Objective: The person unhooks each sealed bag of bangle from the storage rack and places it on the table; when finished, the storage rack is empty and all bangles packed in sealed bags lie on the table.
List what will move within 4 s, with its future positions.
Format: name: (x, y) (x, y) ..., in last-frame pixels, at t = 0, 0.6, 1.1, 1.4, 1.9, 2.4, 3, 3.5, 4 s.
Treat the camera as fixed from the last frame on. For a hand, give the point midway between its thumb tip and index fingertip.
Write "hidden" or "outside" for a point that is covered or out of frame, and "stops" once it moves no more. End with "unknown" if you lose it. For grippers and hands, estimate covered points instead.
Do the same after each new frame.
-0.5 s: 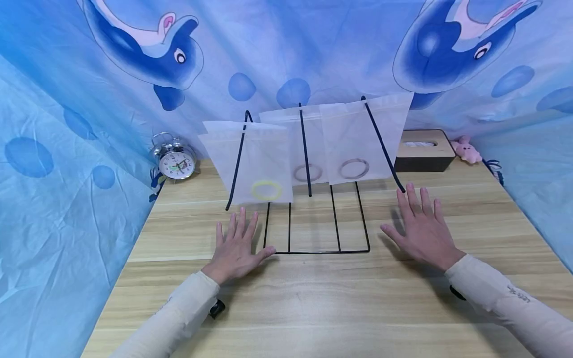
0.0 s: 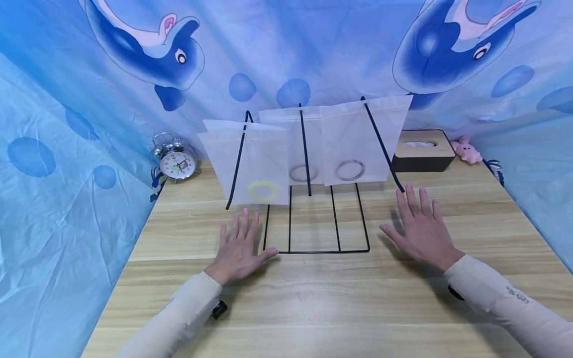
sealed bag with brown bangle: (362, 142) (362, 142) (362, 142) (365, 141) (368, 149) (370, 159) (374, 170) (381, 188) (389, 210)
right hand: (388, 209) (402, 168) (415, 109) (397, 113) (399, 121) (403, 129) (408, 140) (419, 159) (431, 178)

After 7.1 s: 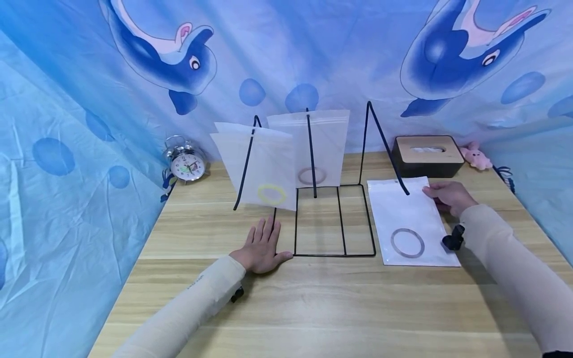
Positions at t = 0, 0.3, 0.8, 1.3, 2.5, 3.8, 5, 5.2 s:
sealed bag with brown bangle: (411, 221) (411, 221) (427, 231) stops
sealed bag with pinkish-brown bangle: (312, 149) (312, 149) (312, 149) (312, 149) (319, 155) (311, 175) (319, 197) (321, 205)
right hand: (424, 188) (429, 186) (426, 179) (370, 158) (345, 131) (336, 136) (313, 151) (311, 155)

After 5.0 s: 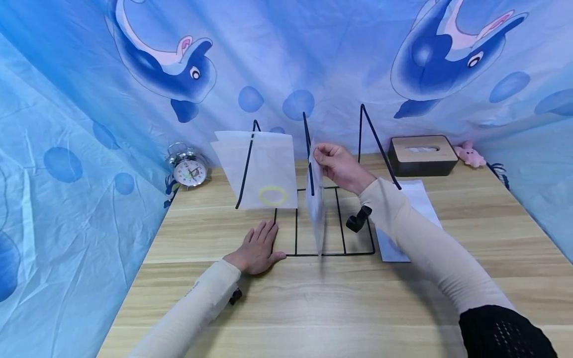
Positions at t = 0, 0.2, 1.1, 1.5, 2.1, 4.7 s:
sealed bag with pinkish-brown bangle: (316, 197) (319, 204) (325, 218) (324, 235) (339, 244) hidden
right hand: (308, 153) (307, 156) (309, 172) (317, 181) (366, 205) unknown

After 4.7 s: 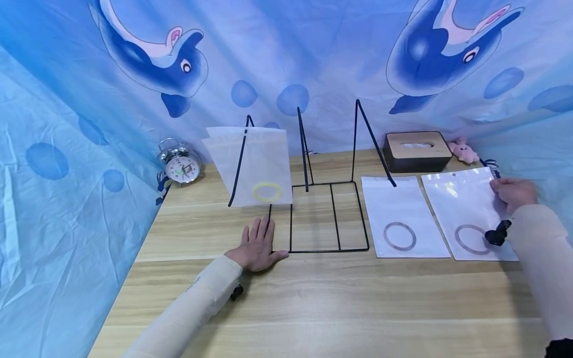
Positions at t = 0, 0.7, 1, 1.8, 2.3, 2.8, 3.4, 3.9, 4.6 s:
sealed bag with yellow bangle: (253, 170) (253, 170) (253, 170) (253, 170) (253, 170) (253, 170) (257, 171) (256, 177) (252, 197)
left hand: (275, 236) (275, 236) (275, 236) (274, 236) (270, 233) (217, 186) (210, 154) (211, 154) (210, 176)

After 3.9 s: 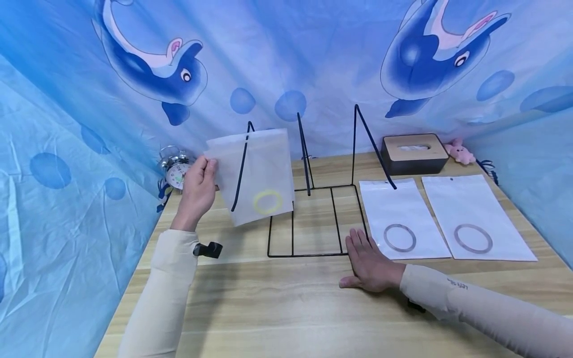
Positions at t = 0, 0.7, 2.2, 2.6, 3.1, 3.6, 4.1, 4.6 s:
sealed bag with yellow bangle: (255, 181) (251, 201) (241, 242) (236, 262) (243, 270) (231, 261) (229, 239) (234, 228)
left hand: (211, 159) (211, 181) (194, 224) (197, 235) (212, 235) (207, 228) (208, 214) (213, 205)

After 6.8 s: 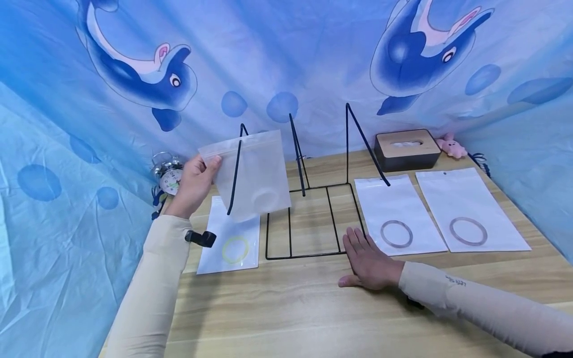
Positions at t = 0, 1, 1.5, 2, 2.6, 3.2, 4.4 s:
sealed bag with clear white bangle: (251, 175) (246, 205) (243, 221) (240, 236) (234, 250) (198, 268) (175, 238)
left hand: (215, 155) (209, 183) (204, 195) (201, 208) (193, 226) (156, 237) (141, 204)

